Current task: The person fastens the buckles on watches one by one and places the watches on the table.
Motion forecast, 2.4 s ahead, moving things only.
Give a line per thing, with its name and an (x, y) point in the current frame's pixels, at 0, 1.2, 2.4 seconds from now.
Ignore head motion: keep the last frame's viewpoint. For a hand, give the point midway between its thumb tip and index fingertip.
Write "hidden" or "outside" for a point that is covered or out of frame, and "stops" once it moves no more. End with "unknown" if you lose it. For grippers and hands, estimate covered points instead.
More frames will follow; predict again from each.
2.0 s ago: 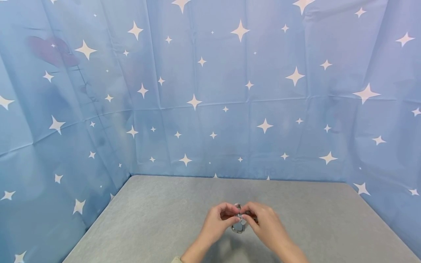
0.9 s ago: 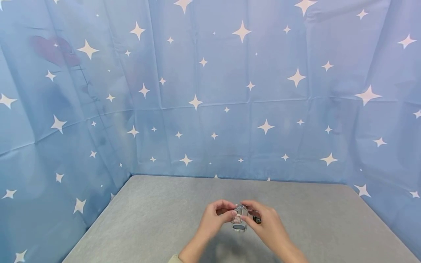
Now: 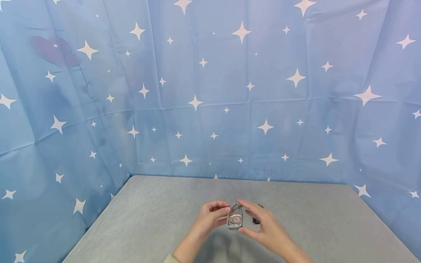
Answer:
silver metal watch with teal dial: (235, 218) (227, 200) (216, 215)
left hand: (235, 207) (227, 198) (217, 214)
right hand: (242, 215) (235, 197) (223, 206)

